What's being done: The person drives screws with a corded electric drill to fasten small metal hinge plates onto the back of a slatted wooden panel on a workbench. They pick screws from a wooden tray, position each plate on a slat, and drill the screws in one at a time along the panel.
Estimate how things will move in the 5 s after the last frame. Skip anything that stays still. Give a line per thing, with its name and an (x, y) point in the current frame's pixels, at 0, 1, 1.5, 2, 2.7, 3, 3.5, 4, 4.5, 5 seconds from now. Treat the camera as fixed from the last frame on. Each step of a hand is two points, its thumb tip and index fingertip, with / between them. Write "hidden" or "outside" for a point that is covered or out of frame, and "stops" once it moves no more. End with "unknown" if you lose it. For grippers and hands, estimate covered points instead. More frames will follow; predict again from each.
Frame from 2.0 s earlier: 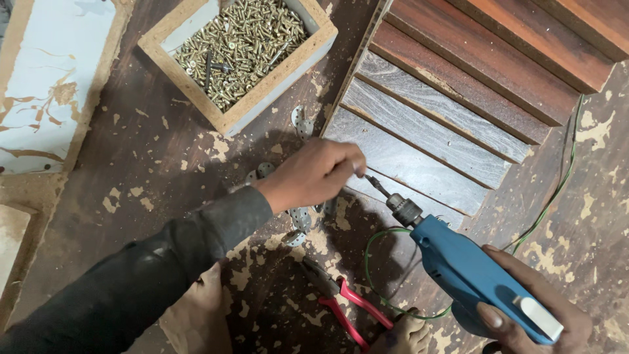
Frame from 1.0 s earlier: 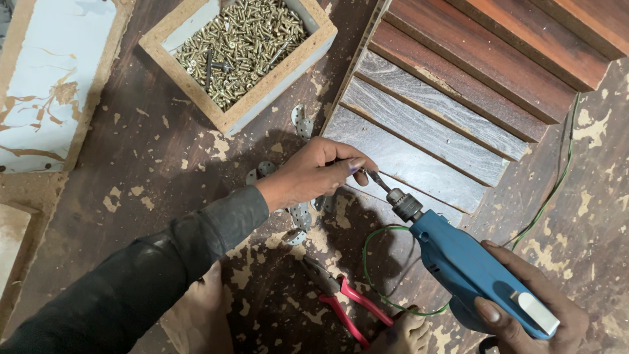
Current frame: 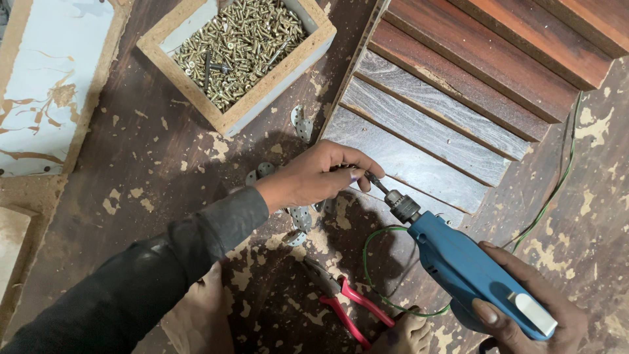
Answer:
blue corded electric drill: (468, 268) (467, 269) (441, 239) (436, 236) (429, 222) (404, 203) (400, 218) (404, 218) (396, 208) (413, 216)
brass screw: (363, 173) (359, 170) (343, 176) (337, 175) (334, 174) hidden hidden hidden hidden hidden
left hand: (356, 177)/(380, 175) (364, 165)/(366, 173) (338, 177)/(353, 175) (336, 184)/(353, 170) (310, 170)/(324, 168) (322, 172)/(328, 171) (324, 179)/(333, 174) (324, 184)/(335, 174) (331, 185)/(332, 176) (324, 179)/(331, 163)
right hand: (477, 292)/(497, 252) (476, 292)/(493, 250) (450, 267)/(460, 223) (440, 263)/(451, 217) (435, 258)/(432, 201) (401, 236)/(395, 179) (388, 251)/(380, 183) (403, 298)/(389, 210) (413, 235)/(353, 199) (429, 253)/(409, 193)

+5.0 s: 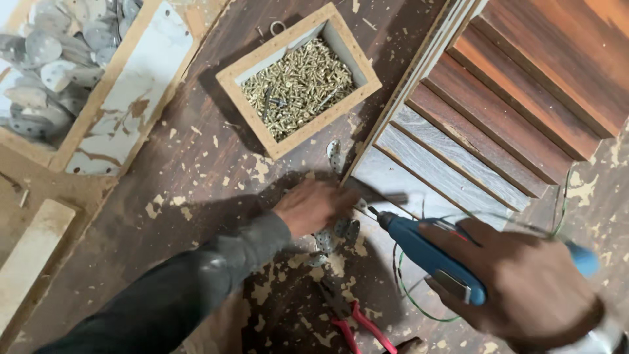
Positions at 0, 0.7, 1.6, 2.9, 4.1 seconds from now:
blue corded electric drill: (432, 251) (456, 289) (441, 300) (442, 296) (442, 256)
brass screw: hidden (367, 199) (365, 214) (366, 203) (352, 200)
left hand: (345, 207)/(353, 193) (373, 187)/(381, 189) (368, 208)/(345, 216) (364, 201)/(371, 200) (346, 210)/(361, 202)
right hand: (445, 286)/(430, 231) (459, 312)/(478, 275) (444, 325)/(461, 291) (444, 321)/(463, 290) (446, 284)/(456, 240)

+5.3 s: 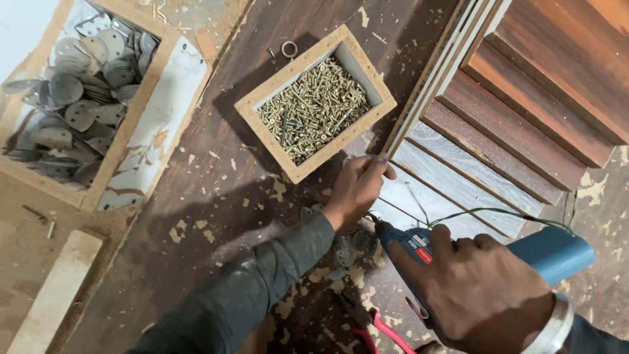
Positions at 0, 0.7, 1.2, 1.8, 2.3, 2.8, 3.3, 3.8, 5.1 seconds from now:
blue corded electric drill: (415, 251) (451, 270) (494, 319) (530, 324) (530, 324) (530, 324) (530, 324) (530, 324) (521, 344)
left hand: (385, 162)/(391, 180) (395, 175)/(401, 179) (452, 215)/(470, 214) outside unknown
right hand: (424, 275)/(393, 248) (441, 288)/(422, 229) (465, 325)/(469, 292) outside outside outside outside outside outside/(541, 352)

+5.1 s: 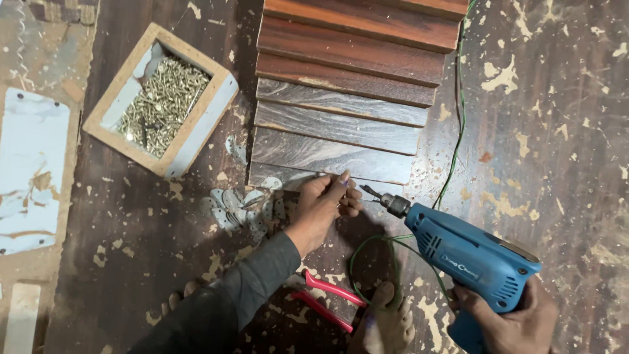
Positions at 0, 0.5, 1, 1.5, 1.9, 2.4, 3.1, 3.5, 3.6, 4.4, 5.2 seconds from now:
blue corded electric drill: (466, 258) (447, 256) (431, 253) (434, 243) (449, 250) (490, 260) (504, 243) (495, 232) (495, 232) (492, 203) (466, 223)
half-round metal hinge plate: (240, 153) (240, 153) (240, 153) (240, 153) (243, 151) (347, 168) (392, 182) stops
brass screw: (351, 183) (343, 183) (342, 167) (356, 146) (371, 154) (397, 161) (405, 178) (398, 179) (398, 179) stops
left hand: (346, 174)/(351, 188) (340, 170)/(347, 184) (336, 154)/(347, 168) (324, 164)/(336, 171) (245, 166)/(235, 143) (333, 170)/(331, 163) (382, 183)/(374, 180) (384, 183)/(376, 181) (384, 183)/(376, 181) (363, 191)/(372, 182) (370, 188)/(376, 185)
right hand: (466, 289)/(488, 259) (441, 287)/(477, 254) (418, 284)/(458, 242) (431, 272)/(451, 225) (443, 275)/(462, 232) (483, 287)/(510, 247) (500, 275)/(529, 221) (494, 265)/(516, 208) (492, 264)/(515, 208) (490, 232)/(502, 171) (472, 260)/(467, 192)

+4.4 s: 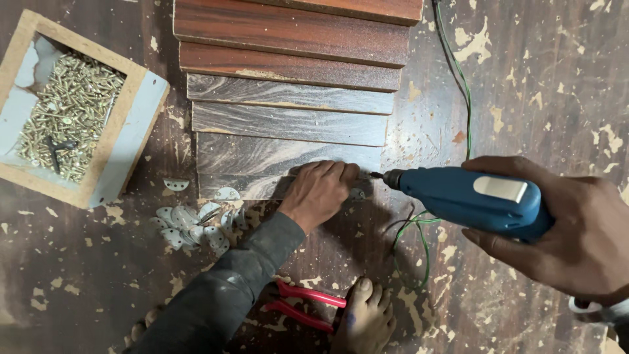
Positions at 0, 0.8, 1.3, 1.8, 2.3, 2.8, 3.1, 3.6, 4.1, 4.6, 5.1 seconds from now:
blue corded electric drill: (467, 199) (441, 221) (432, 206) (448, 211) (484, 221) (463, 243) (459, 245) (454, 247) (465, 238) (444, 211) (419, 182)
brass screw: hidden hidden hidden hidden (336, 163) (338, 163) (340, 166) (339, 168) (345, 173) (350, 173) hidden
left hand: (333, 184)/(342, 174) (340, 182)/(345, 178) (350, 180)/(354, 173) (338, 178)/(350, 161) (340, 156)/(348, 159) (329, 151)/(334, 155) (337, 155)/(344, 167) (337, 156)/(340, 173) (352, 158)/(348, 174) (340, 182)/(358, 171) (328, 152)/(343, 145)
right hand: (465, 231)/(476, 162) (447, 265)/(441, 189) (449, 243)/(422, 172) (455, 238)/(445, 174) (479, 261)/(505, 195) (454, 277)/(483, 218) (451, 279)/(480, 220) (444, 282)/(474, 221) (458, 272)/(484, 209) (445, 246)/(452, 178) (430, 222)/(414, 157)

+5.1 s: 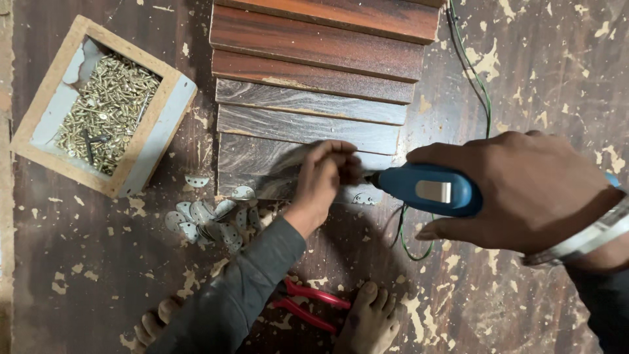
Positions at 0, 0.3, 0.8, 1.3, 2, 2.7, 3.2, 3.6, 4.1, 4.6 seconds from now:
blue corded electric drill: (429, 189) (423, 184) (411, 186) (469, 204) (413, 228) (403, 228) (397, 232) (388, 225) (350, 209) (339, 204)
half-round metal hinge plate: hidden hidden hidden hidden hidden hidden hidden (281, 193) (253, 169) (252, 169)
brass screw: hidden hidden hidden hidden (311, 154) (294, 150) (285, 167) (275, 166) (243, 179) (235, 179)
left hand: (341, 158)/(356, 152) (340, 128)/(353, 131) (351, 146)/(361, 148) (326, 146)/(336, 149) (304, 147)/(317, 151) (292, 141)/(304, 153) (260, 222)/(250, 213) (249, 195)/(262, 191) (251, 174)/(243, 170) (250, 166)/(243, 167)
right hand: (438, 226)/(425, 166) (440, 212)/(416, 158) (413, 215)/(404, 160) (450, 234)/(475, 160) (402, 253)/(431, 201) (395, 252)/(423, 201) (388, 257)/(415, 206) (378, 248)/(405, 197) (349, 236)/(363, 180) (340, 232)/(348, 172)

